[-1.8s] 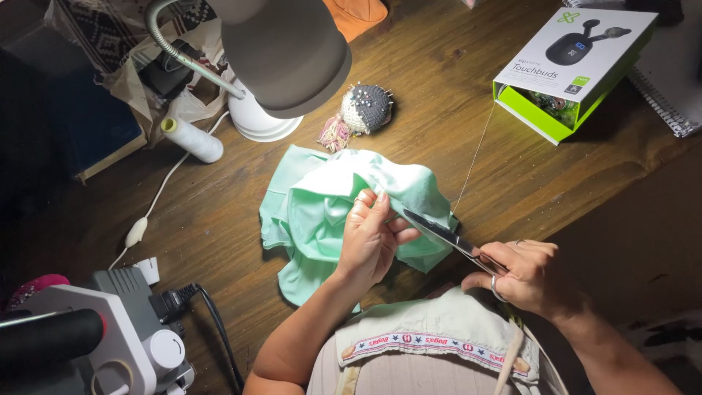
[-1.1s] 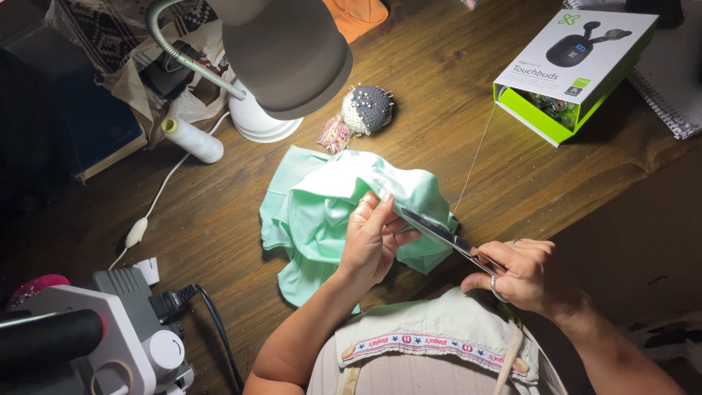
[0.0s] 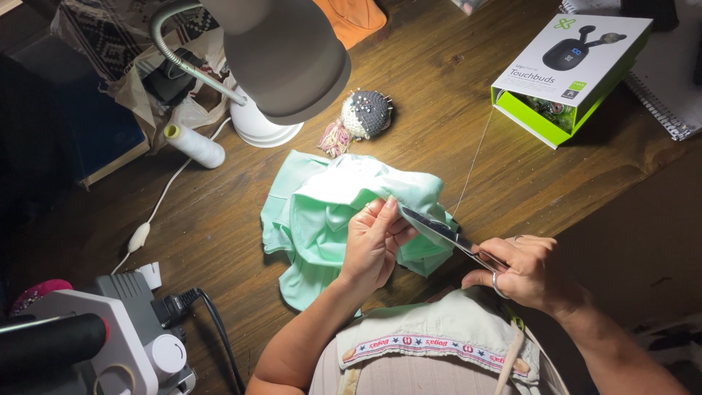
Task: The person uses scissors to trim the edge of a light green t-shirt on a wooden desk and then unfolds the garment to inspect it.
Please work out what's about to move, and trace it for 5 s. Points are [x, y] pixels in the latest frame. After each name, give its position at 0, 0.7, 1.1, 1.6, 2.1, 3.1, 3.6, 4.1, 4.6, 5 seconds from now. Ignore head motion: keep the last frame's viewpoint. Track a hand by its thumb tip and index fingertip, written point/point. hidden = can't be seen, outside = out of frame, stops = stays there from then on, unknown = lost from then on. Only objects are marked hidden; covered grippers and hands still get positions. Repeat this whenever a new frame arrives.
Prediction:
left hand: [393, 201]/[402, 207] [389, 198]/[394, 200] [390, 199]/[402, 204] [392, 200]/[404, 204] [407, 214]/[414, 212] [403, 214]/[408, 222] [402, 217]/[410, 215] [406, 221]/[419, 213] [406, 214]/[415, 205] [409, 219]/[421, 213]
right hand: [463, 277]/[481, 257] [463, 279]/[481, 256] [459, 283]/[482, 254] [466, 276]/[486, 256] [459, 286]/[479, 246] [460, 274]/[481, 242] [472, 260]/[489, 242] [469, 257]/[489, 239] [467, 259]/[490, 241] [460, 269]/[479, 235]

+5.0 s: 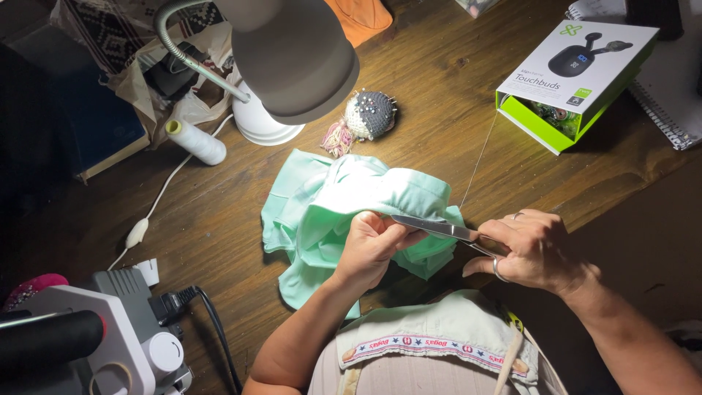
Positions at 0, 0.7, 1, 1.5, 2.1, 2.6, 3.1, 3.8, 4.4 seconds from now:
metal scissors: [461, 233] [465, 237] [464, 236] [470, 237] [465, 236] [469, 240] [474, 243] [468, 242] [459, 240]
left hand: [412, 222]/[423, 216] [404, 218]/[410, 219] [403, 217]/[409, 218] [406, 221]/[411, 219] [410, 225]/[418, 217] [403, 213]/[410, 213] [401, 217]/[407, 212] [406, 220]/[416, 218] [417, 229]/[423, 221]
right hand: [461, 273]/[481, 240] [465, 277]/[483, 242] [466, 274]/[483, 242] [475, 268]/[494, 248] [467, 279]/[485, 243] [475, 272]/[489, 248] [477, 285]/[494, 250] [475, 278]/[489, 253] [464, 282]/[481, 249]

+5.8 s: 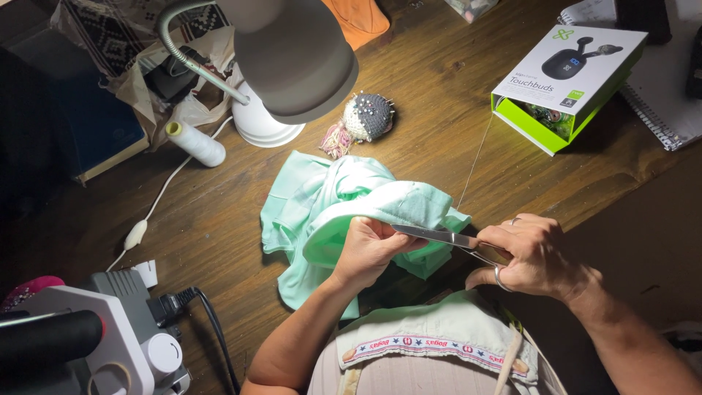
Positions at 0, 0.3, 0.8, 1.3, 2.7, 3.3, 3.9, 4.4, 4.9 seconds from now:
metal scissors: [458, 240] [464, 243] [462, 244] [465, 246] [465, 253] [470, 254] [461, 250] [466, 249] [459, 250]
left hand: [417, 233]/[420, 226] [417, 231]/[421, 229] [415, 231]/[417, 227] [412, 236]/[414, 235] [421, 249]/[423, 242] [420, 245]/[421, 243] [420, 249]/[423, 246] [410, 233]/[412, 234] [414, 243]/[416, 243]
right hand: [463, 286]/[480, 247] [474, 275]/[486, 251] [466, 291]/[480, 250] [475, 282]/[486, 253] [477, 301]/[489, 266] [483, 302]/[490, 266] [472, 299]/[480, 258] [475, 288]/[488, 257] [470, 301]/[478, 259]

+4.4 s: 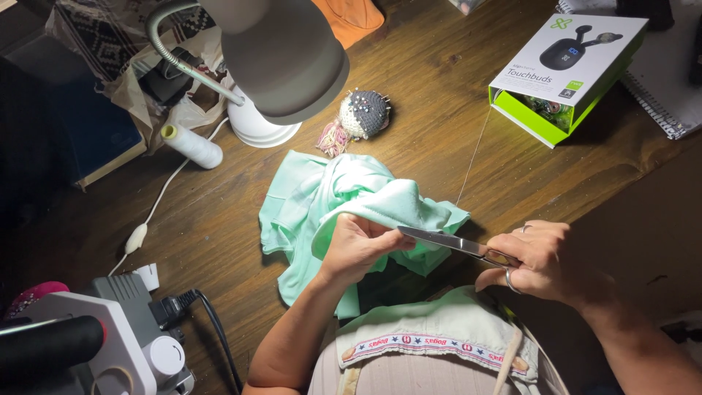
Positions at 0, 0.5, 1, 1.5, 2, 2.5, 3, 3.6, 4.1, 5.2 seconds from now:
left hand: [407, 231]/[409, 231] [411, 241]/[413, 241] [410, 235]/[395, 245] [417, 244]/[410, 241] [405, 240]/[407, 239] [413, 233]/[401, 248] [416, 242]/[415, 244] [409, 231]/[410, 227] [416, 243]/[414, 235] [417, 247]/[413, 239]
right hand: [474, 284]/[487, 253] [469, 298]/[477, 256] [468, 292]/[478, 252] [463, 294]/[472, 254] [474, 305]/[476, 258] [474, 299]/[484, 262] [472, 296]/[479, 259] [468, 293]/[480, 255] [465, 293]/[475, 251] [465, 288]/[475, 252]

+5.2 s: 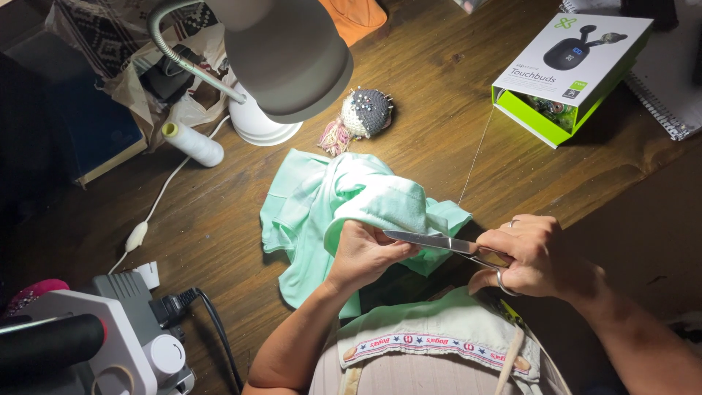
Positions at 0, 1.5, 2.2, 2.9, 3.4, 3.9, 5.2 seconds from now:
left hand: [419, 247]/[414, 238] [408, 232]/[410, 235] [415, 233]/[420, 234] [420, 240]/[420, 246] [412, 236]/[414, 243] [418, 240]/[425, 237] [410, 236]/[414, 233]
right hand: [466, 288]/[476, 252] [480, 294]/[489, 258] [474, 308]/[484, 256] [469, 311]/[480, 254] [473, 292]/[481, 254] [465, 291]/[473, 249] [474, 287]/[490, 256]

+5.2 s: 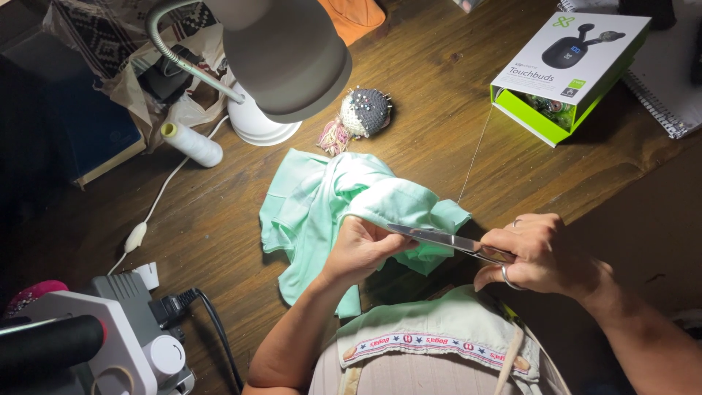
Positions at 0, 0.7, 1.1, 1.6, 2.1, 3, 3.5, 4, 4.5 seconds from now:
metal scissors: [457, 242] [451, 238] [452, 239] [452, 240] [458, 246] [452, 242] [456, 239] [493, 200] [492, 199]
left hand: [410, 235]/[414, 232] [417, 241]/[414, 227] [413, 237]/[416, 228] [420, 243]/[419, 220] [419, 248]/[418, 236] [420, 247]/[422, 233] [394, 213]/[399, 194] [335, 181]/[346, 175] [348, 187]/[333, 160]
right hand: [474, 286]/[489, 255] [461, 296]/[472, 245] [465, 286]/[476, 246] [462, 303]/[476, 247] [475, 311]/[477, 254] [469, 301]/[477, 251] [469, 299]/[477, 250] [505, 235]/[509, 215] [395, 220]/[396, 195]

